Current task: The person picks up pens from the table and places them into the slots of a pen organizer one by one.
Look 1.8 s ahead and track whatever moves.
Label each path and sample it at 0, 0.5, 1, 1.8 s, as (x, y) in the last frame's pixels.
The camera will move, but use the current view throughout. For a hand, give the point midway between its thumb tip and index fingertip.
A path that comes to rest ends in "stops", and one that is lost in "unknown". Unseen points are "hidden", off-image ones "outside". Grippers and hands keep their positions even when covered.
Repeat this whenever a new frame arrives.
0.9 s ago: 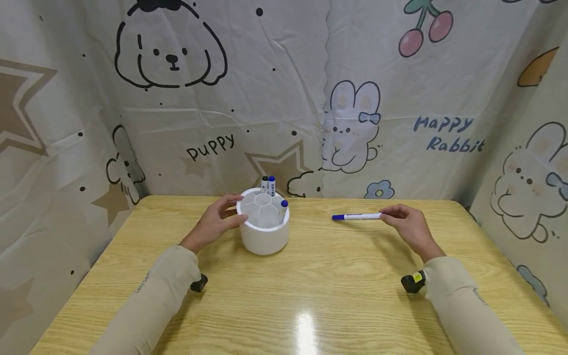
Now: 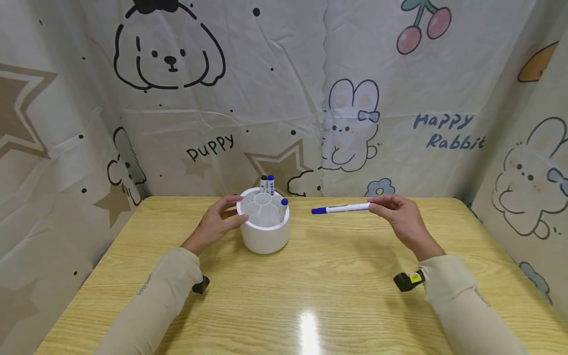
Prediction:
white marker with blue cap: (342, 208) (333, 209) (317, 210) (300, 212)
right hand: (366, 202) (358, 203) (343, 203) (325, 204)

